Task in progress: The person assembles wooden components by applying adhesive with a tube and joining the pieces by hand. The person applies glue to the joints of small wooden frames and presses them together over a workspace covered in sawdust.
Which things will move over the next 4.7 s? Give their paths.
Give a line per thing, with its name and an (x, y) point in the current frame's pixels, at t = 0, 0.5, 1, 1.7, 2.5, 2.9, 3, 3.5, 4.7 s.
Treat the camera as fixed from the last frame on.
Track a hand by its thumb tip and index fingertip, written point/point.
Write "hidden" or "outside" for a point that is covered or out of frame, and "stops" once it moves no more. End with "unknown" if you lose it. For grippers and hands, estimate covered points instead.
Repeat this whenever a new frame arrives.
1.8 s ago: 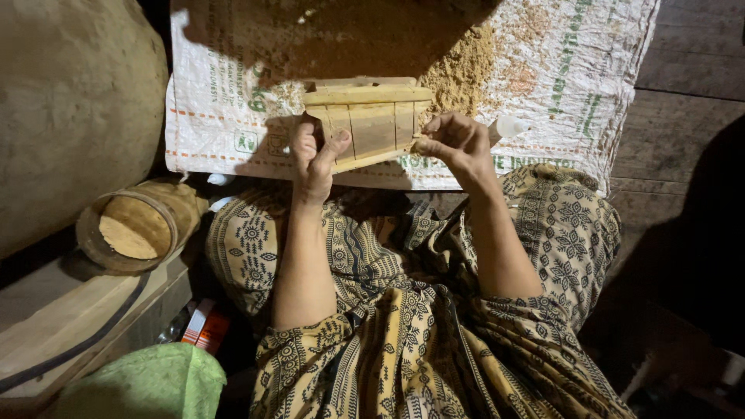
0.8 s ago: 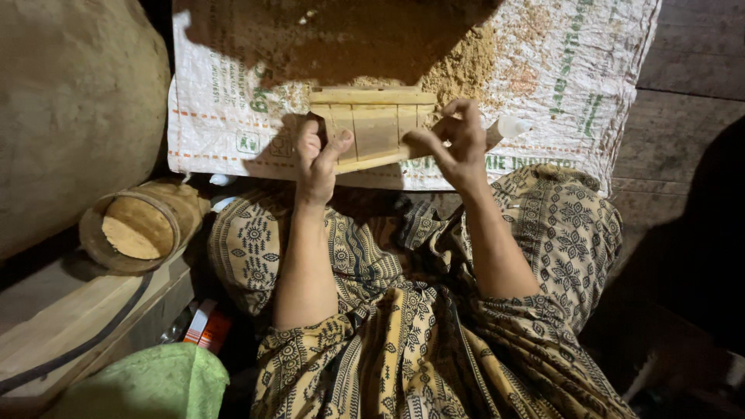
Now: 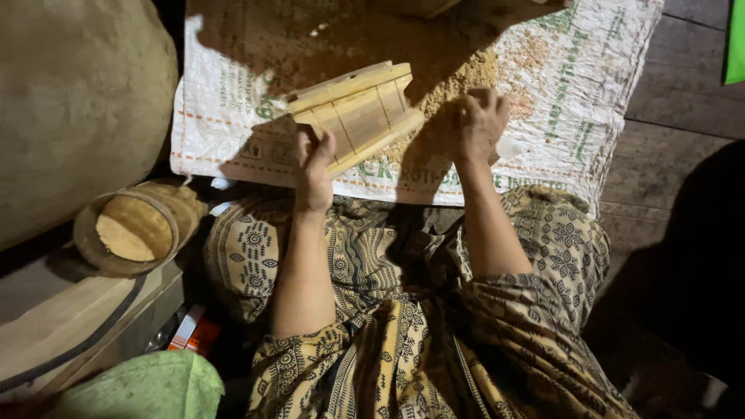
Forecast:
left hand: (329, 139)/(330, 124) (326, 137)/(336, 137) (329, 133)/(332, 146) (337, 132)/(336, 148) (334, 134)/(337, 130) (339, 130)/(340, 146) (329, 125)/(334, 140) (343, 131)/(348, 137) (321, 136)/(327, 114)
right hand: (453, 106)/(452, 103) (397, 136)/(393, 133) (369, 167)/(375, 138) (369, 175)/(372, 147) (443, 115)/(443, 120) (382, 143)/(381, 141) (363, 174)/(361, 156) (380, 169)/(383, 151) (376, 168)/(374, 150)

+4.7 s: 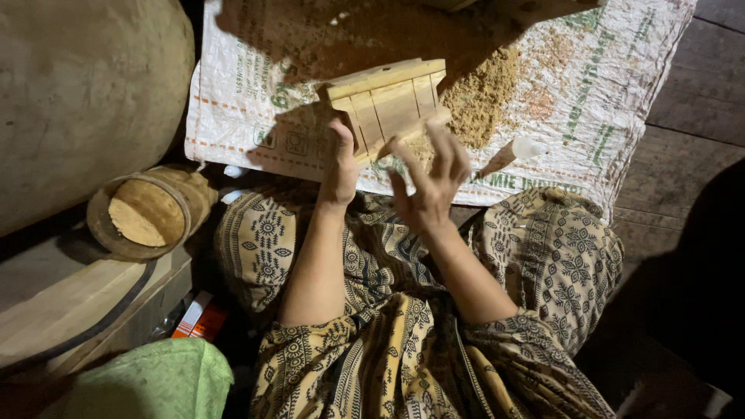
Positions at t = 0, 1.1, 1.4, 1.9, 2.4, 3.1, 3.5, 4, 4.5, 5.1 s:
left hand: (337, 129)/(343, 107) (334, 132)/(336, 107) (331, 133)/(327, 106) (359, 143)/(359, 120) (358, 124)/(368, 119) (364, 127)/(366, 131) (351, 138)/(345, 114) (355, 141)/(361, 125) (327, 137)/(357, 144) (326, 129)/(327, 98)
right hand: (392, 164)/(392, 146) (376, 187)/(372, 159) (387, 186)/(394, 164) (373, 172)/(383, 136) (397, 168)/(411, 132) (405, 162)/(417, 122) (428, 152)/(446, 113) (368, 188)/(370, 161) (360, 199)/(359, 177) (463, 137)/(460, 129)

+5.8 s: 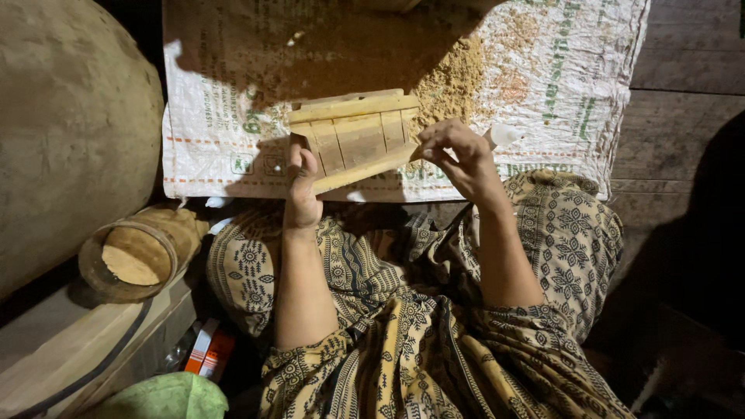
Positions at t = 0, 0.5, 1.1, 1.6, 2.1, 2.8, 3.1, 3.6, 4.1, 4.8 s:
left hand: (302, 166)/(297, 142) (327, 161)/(321, 126) (328, 160)/(315, 123) (327, 160)/(315, 123) (327, 157)/(335, 143) (317, 160)/(320, 137) (322, 155)/(328, 140) (324, 148)/(335, 138) (325, 148)/(336, 144) (321, 152)/(333, 148)
right hand: (423, 153)/(423, 153) (415, 168)/(426, 153) (406, 167)/(420, 147) (418, 159)/(426, 135) (440, 129)/(440, 117) (417, 166)/(419, 163) (416, 166)/(421, 151) (399, 172)/(417, 148) (423, 147)/(428, 132) (411, 158)/(420, 127)

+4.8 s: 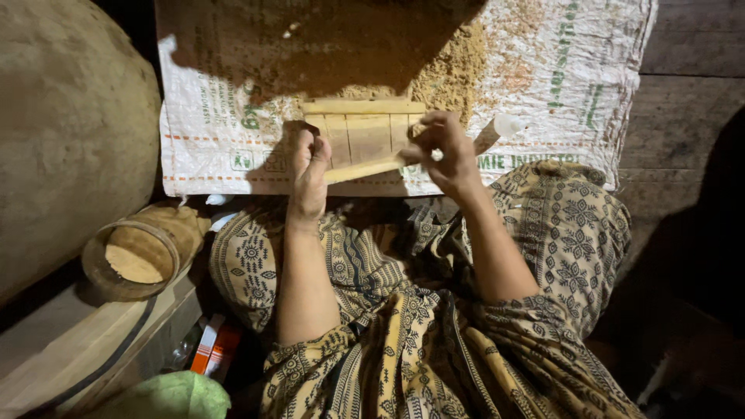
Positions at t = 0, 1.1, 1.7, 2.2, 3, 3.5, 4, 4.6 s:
small slatted wooden frame: (363, 137) (352, 125) (348, 119) (348, 120) (347, 115) (345, 112) (345, 110) (333, 115)
left hand: (322, 146)/(334, 141) (312, 153)/(316, 129) (303, 132)/(300, 116) (299, 142)/(294, 100) (321, 140)/(301, 107) (313, 144)/(313, 125) (312, 144)/(314, 142) (299, 144)/(305, 121)
right hand: (414, 150)/(423, 118) (387, 165)/(385, 158) (439, 128)/(441, 129) (408, 136)/(410, 143) (376, 165)/(376, 136) (365, 183)/(362, 153) (351, 183)/(344, 176) (435, 131)/(438, 139)

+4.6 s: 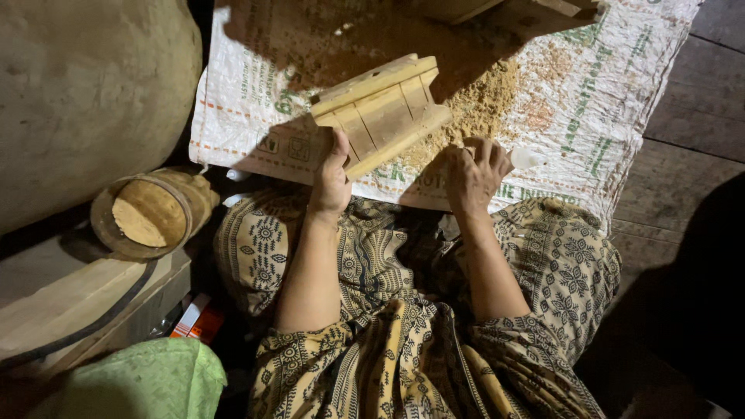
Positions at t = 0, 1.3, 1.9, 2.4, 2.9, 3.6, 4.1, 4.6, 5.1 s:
small slatted wooden frame: (381, 113) (394, 115) (394, 131) (399, 142) (400, 142) (394, 125) (379, 120) (388, 121) (389, 123)
small white plastic glue bottle: (523, 157) (523, 157) (523, 157) (523, 157) (523, 157) (527, 160) (437, 180) (384, 190) (382, 192)
left hand: (343, 134)/(352, 113) (361, 122)/(376, 139) (351, 138)/(363, 125) (359, 145)/(373, 132) (359, 151)/(374, 143) (355, 131)/(362, 106) (312, 135)/(332, 99) (323, 149)/(337, 115) (320, 146)/(340, 114)
right hand: (454, 150)/(456, 159) (368, 190)/(355, 180) (469, 154)/(471, 143) (442, 168)/(457, 145) (424, 166)/(464, 135) (520, 159)/(525, 166) (431, 181)/(443, 172) (392, 201)/(391, 186) (389, 202)/(389, 190)

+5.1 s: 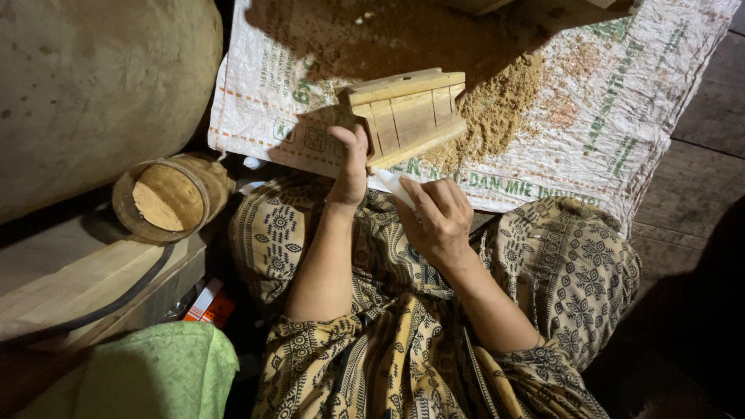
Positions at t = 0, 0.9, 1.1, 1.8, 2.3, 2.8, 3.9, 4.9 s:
small white plastic glue bottle: (398, 186) (397, 188) (398, 187) (411, 186) (418, 182) (426, 180) (448, 172) (464, 168)
left hand: (336, 138)/(356, 106) (335, 130)/(360, 98) (335, 130)/(356, 101) (347, 135)/(361, 108) (343, 132)/(360, 102) (332, 132)/(349, 102) (328, 141)/(347, 119) (326, 131)/(348, 104)
right hand: (405, 196)/(404, 184) (401, 197)/(401, 187) (403, 198)/(404, 188) (412, 195)/(414, 184) (420, 193)/(422, 185) (426, 189)/(430, 180) (445, 178)/(450, 174) (460, 173)/(465, 167)

